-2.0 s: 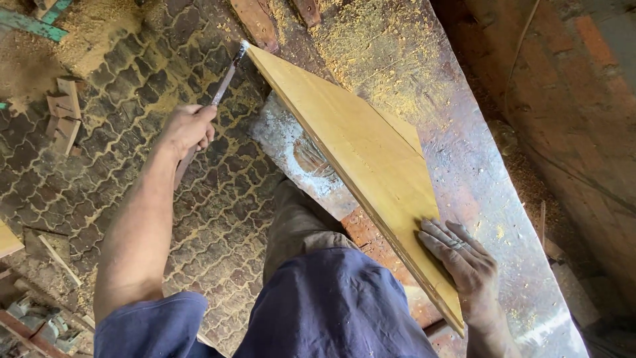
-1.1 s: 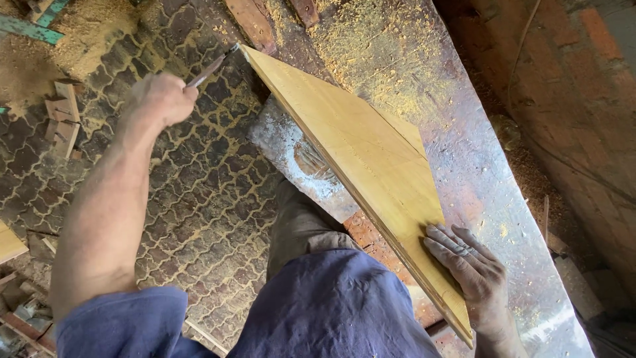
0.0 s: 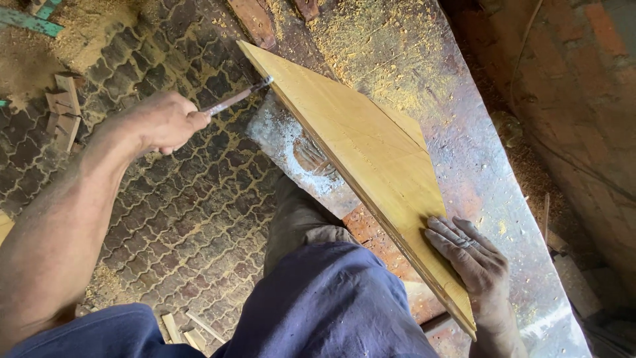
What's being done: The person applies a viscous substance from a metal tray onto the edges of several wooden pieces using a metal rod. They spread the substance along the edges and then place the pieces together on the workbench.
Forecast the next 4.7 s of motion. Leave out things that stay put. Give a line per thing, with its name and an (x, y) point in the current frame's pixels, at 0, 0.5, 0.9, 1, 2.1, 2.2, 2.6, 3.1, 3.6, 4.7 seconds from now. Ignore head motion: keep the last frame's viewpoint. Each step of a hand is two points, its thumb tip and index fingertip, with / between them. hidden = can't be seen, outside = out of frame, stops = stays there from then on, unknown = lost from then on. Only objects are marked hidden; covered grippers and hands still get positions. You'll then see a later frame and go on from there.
trapezoid wooden panel: (366, 165) (376, 163) (374, 172) (366, 173) (357, 157) (360, 158) (373, 160) (366, 166) (359, 158) (383, 168)
long metal rod: (204, 115) (233, 169) (223, 167) (219, 147) (301, 221) (319, 248) (259, 224) (289, 201) (285, 245) (258, 249)
left hand: (205, 119)/(194, 137) (230, 181)/(210, 200) (227, 170)/(220, 187) (227, 150)/(231, 158) (305, 233)/(293, 247) (320, 260)/(303, 271) (263, 231)/(257, 245) (294, 195)/(293, 210) (282, 248)/(283, 263) (260, 259)/(239, 271)
right hand: (428, 259)/(430, 230) (435, 254)/(430, 226) (435, 260)/(433, 229) (440, 259)/(441, 232) (439, 240)/(446, 214) (438, 242)/(443, 215) (432, 246)/(438, 217) (427, 247)/(435, 224) (416, 247)/(416, 226) (415, 248)/(412, 228)

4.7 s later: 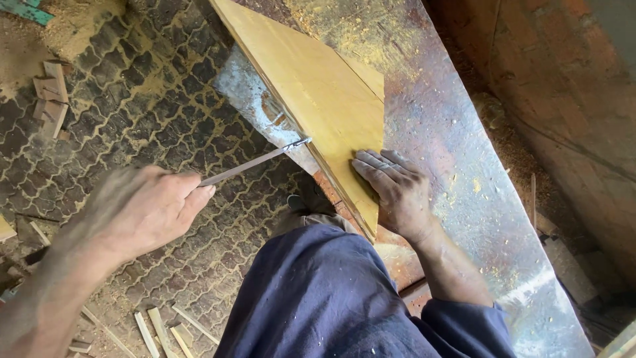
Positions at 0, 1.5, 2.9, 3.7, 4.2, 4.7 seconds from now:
trapezoid wooden panel: (323, 99) (317, 105) (338, 104) (328, 102) (331, 96) (335, 94)
long metal rod: (204, 184) (265, 201) (186, 136) (203, 191) (192, 102) (194, 101)
left hand: (204, 191)/(186, 206) (268, 199)/(262, 215) (188, 147)/(160, 162) (202, 203)/(173, 226) (198, 110)/(189, 121) (186, 118)/(165, 121)
right hand: (361, 181)/(356, 160) (366, 183)/(362, 161) (376, 192)/(370, 168) (375, 188)/(365, 165) (381, 185)/(370, 163) (383, 185)/(373, 162)

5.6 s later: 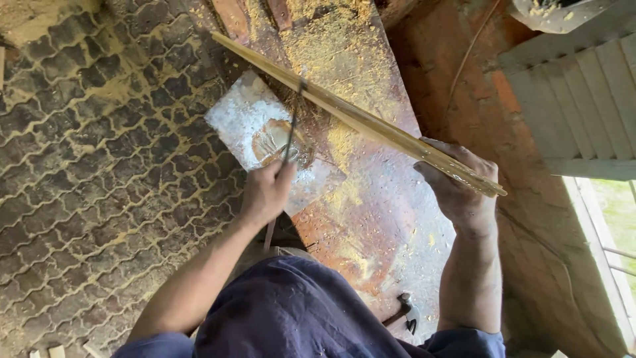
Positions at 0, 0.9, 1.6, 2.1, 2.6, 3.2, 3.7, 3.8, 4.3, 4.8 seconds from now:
trapezoid wooden panel: (356, 115) (357, 118) (352, 118) (345, 112) (340, 115) (346, 113) (351, 111) (352, 112) (348, 109) (364, 100)
long metal rod: (284, 164) (248, 134) (261, 163) (311, 242) (352, 266) (250, 139) (235, 133) (228, 125) (228, 126) (265, 173)
left hand: (291, 166)/(288, 183) (258, 126)/(262, 134) (270, 159)/(272, 174) (320, 244)/(313, 267) (346, 277)/(331, 298) (258, 133)/(263, 142) (245, 130)/(240, 138) (238, 120)/(234, 127) (238, 131)/(234, 145) (261, 177)/(257, 182)
right hand: (414, 164)/(421, 153) (410, 167)/(418, 152) (405, 170)/(416, 147) (403, 169)/(414, 147) (409, 167)/(415, 147) (408, 166)/(415, 145) (408, 163)/(419, 137) (408, 164)/(419, 138) (409, 167)/(418, 141) (420, 159)/(433, 141)

